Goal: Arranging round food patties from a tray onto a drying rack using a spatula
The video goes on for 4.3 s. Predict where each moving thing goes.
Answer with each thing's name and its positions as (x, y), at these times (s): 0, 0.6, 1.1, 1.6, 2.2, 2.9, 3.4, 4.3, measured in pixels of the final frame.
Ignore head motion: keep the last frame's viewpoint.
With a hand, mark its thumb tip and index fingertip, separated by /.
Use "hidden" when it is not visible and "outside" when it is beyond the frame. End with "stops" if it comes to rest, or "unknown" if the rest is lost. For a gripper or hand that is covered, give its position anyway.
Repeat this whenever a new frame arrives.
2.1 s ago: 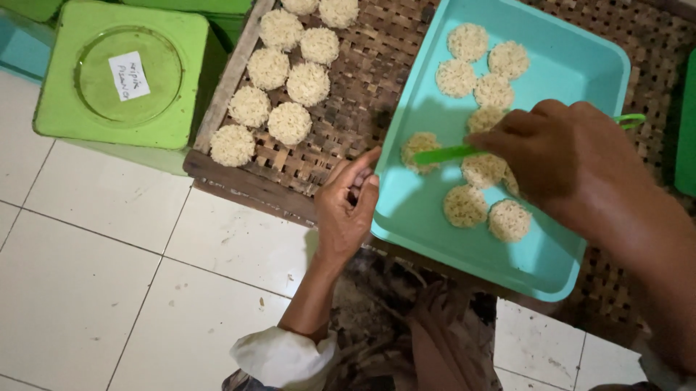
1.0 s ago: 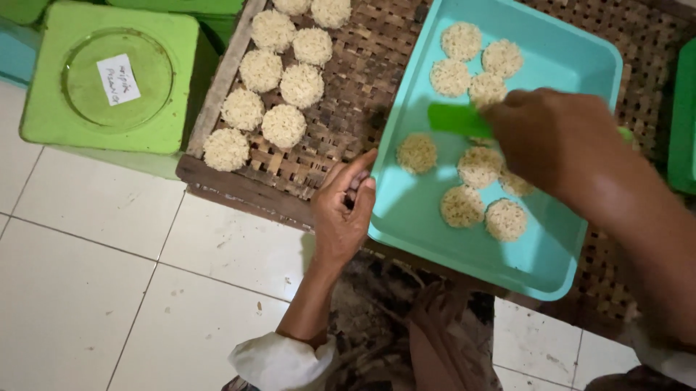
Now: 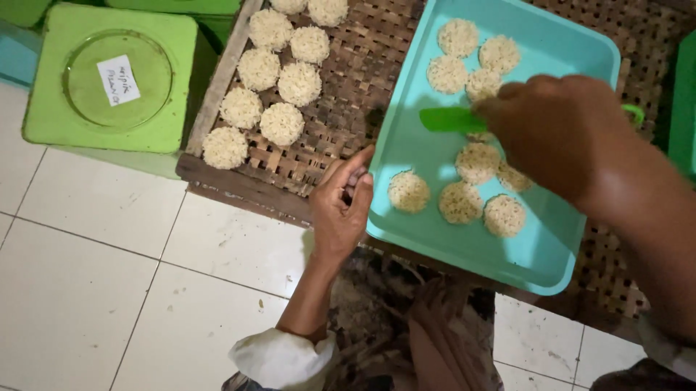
green plastic spatula: (462, 121) (429, 157) (407, 190) (428, 206) (428, 178) (441, 139) (441, 127) (450, 117)
round rice patty: (409, 191) (409, 191) (407, 198) (416, 196) (402, 168) (406, 160) stops
left hand: (369, 177)/(368, 151) (370, 178)/(371, 160) (370, 178)/(371, 165) stops
right hand: (516, 115)/(485, 105) (487, 168)/(441, 145) (471, 199)/(433, 176) (478, 196)/(445, 182) (488, 189)/(448, 162) (497, 126)/(451, 121) (478, 127)/(454, 119) (486, 116)/(467, 102)

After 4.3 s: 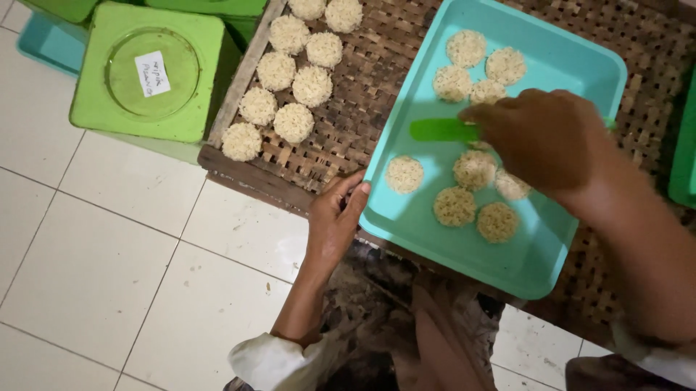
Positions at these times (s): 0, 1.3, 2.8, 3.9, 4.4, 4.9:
green plastic spatula: (451, 130) (443, 147) outside outside outside outside
round rice patty: (405, 174) (411, 163) outside outside outside outside
left hand: (364, 188)/(365, 175) (362, 184)/(366, 167) (367, 167)/(362, 142) stops
right hand: (488, 133)/(470, 116) (454, 134)/(444, 140) outside outside outside outside

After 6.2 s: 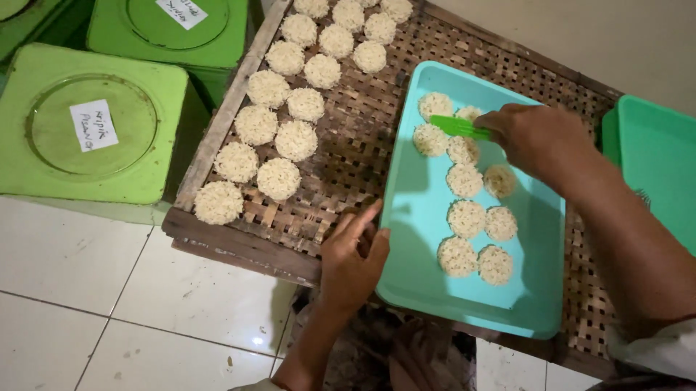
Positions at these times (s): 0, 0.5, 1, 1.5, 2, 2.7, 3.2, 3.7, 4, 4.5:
green plastic spatula: (462, 128) (448, 116) (474, 119) (463, 120) (473, 158) (469, 169) (463, 178) (462, 188) (452, 162) (419, 185)
round rice patty: (431, 139) (431, 139) (431, 139) (416, 195) stops
right hand: (489, 132)/(478, 121) (503, 97)/(470, 99) (520, 120)/(501, 112) (504, 114)/(486, 103) (507, 165)/(496, 153) (504, 172)/(482, 161) (506, 190)/(485, 168) (500, 198)/(481, 176) (476, 170)/(497, 170) (441, 182)/(467, 182)

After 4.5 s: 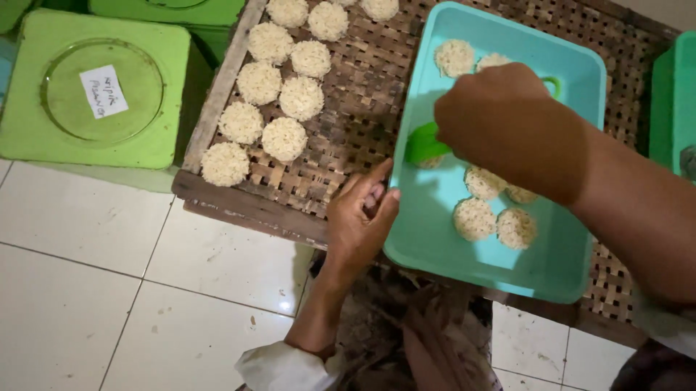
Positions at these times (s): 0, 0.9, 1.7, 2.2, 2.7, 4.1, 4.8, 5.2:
green plastic spatula: (428, 141) (466, 139) (442, 114) (454, 121) (470, 133) (439, 200) (480, 201) (474, 164)
round rice patty: (428, 155) (427, 138) (429, 141) (441, 147) (428, 157) (424, 239) (423, 189) (428, 177)
right hand: (452, 137)/(481, 136) (514, 129)/(491, 118) (496, 111)/(464, 90) (511, 106)/(492, 99) (520, 146)/(492, 131) (519, 207)/(457, 179) (560, 215)/(514, 187) (530, 181)/(491, 152)

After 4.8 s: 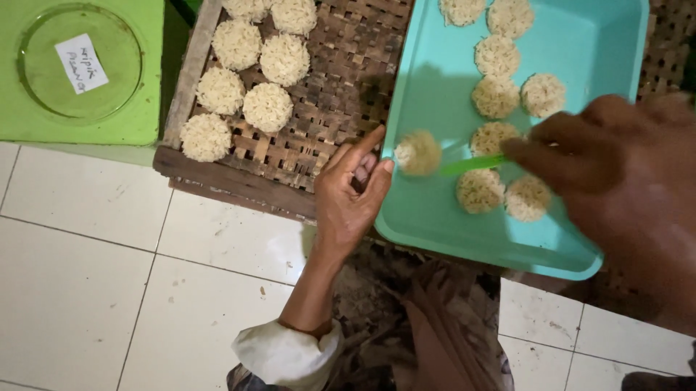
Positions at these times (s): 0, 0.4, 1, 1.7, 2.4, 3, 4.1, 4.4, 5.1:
green plastic spatula: (481, 163) (474, 123) (424, 120) (459, 117) (472, 144) (476, 138) (464, 110) (447, 121) (449, 128)
round rice patty: (418, 153) (423, 140) (421, 150) (427, 149) (427, 148) (423, 147) (420, 145) (418, 144) (421, 150)
right hand: (571, 173)/(518, 145) (536, 137)/(493, 108) (477, 102)/(457, 93) (534, 123)/(489, 97) (536, 137)/(500, 124) (530, 143)/(504, 116) (532, 105)/(493, 86) (523, 118)/(478, 95) (500, 127)/(467, 109)

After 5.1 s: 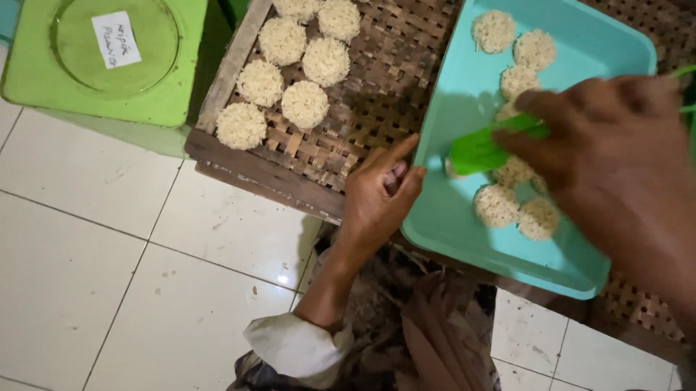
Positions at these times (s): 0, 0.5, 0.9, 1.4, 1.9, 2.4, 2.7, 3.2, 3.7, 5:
green plastic spatula: (489, 147) (489, 153) (491, 167) (515, 153) (479, 186) (491, 164) outside outside outside outside
round rice patty: (459, 165) (461, 191) (450, 205) (437, 209) (437, 214) (459, 179) outside outside outside outside
left hand: (422, 167)/(415, 138) (425, 171)/(418, 138) (424, 174)/(417, 141) (425, 172)/(420, 138) (425, 174)/(421, 141) (413, 157)/(418, 135) (409, 151)/(418, 130) (413, 151)/(420, 130) (418, 149)/(425, 131) (414, 143)/(419, 123)
right hand: (542, 153)/(510, 131) (545, 147)/(522, 136) (539, 168)/(521, 149) (568, 150)/(549, 133) (510, 180)/(501, 167) (512, 153)/(492, 156) outside outside outside outside

